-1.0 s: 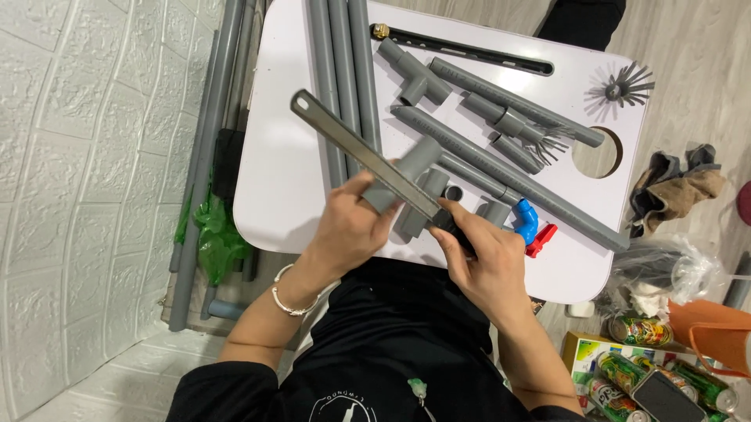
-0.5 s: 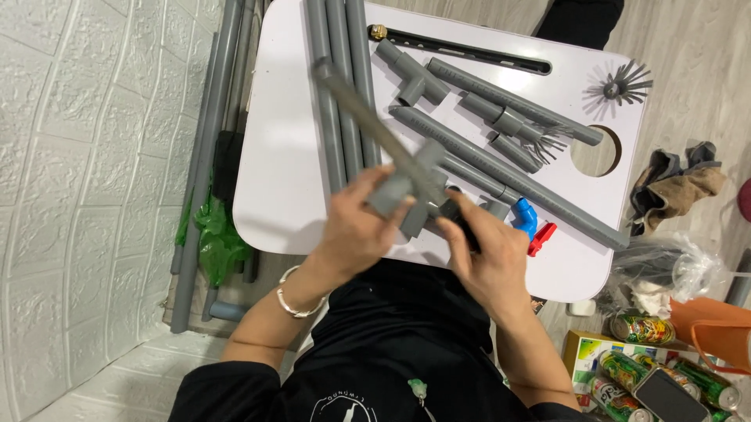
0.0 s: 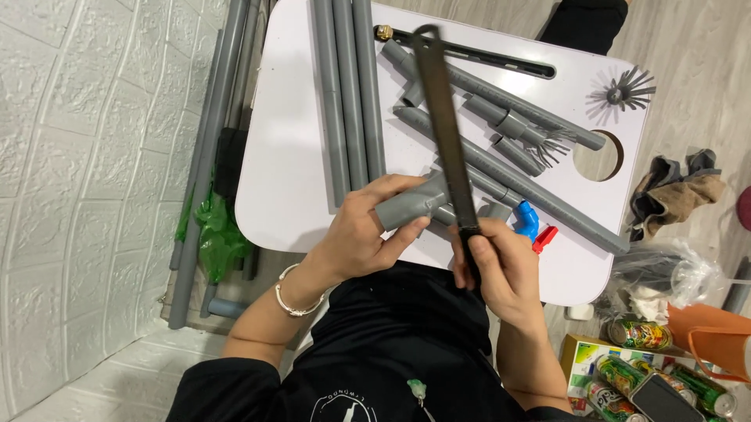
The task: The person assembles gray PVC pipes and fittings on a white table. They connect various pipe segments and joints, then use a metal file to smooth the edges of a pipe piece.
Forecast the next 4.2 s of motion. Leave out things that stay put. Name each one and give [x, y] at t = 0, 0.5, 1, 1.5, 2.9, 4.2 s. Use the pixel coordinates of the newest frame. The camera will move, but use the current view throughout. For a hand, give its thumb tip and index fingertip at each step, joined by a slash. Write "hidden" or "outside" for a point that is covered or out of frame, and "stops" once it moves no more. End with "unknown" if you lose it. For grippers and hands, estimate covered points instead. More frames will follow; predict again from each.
flat metal saw-like file with black handle: [448, 141] [411, 155] [415, 143] [422, 136] [419, 157] [419, 151]
short gray PVC pipe piece: [420, 200] [406, 185] [418, 189] [432, 200] [418, 189] [419, 184]
left hand: [429, 219]/[428, 204] [411, 202]/[410, 184] [423, 208]/[420, 187] [434, 217]/[427, 204] [414, 213]/[411, 203] [414, 205]/[414, 199]
right hand: [475, 236]/[446, 231] [458, 244]/[448, 205] [459, 235]/[452, 198] [465, 233]/[456, 195] [464, 241]/[453, 204] [466, 241]/[449, 206]

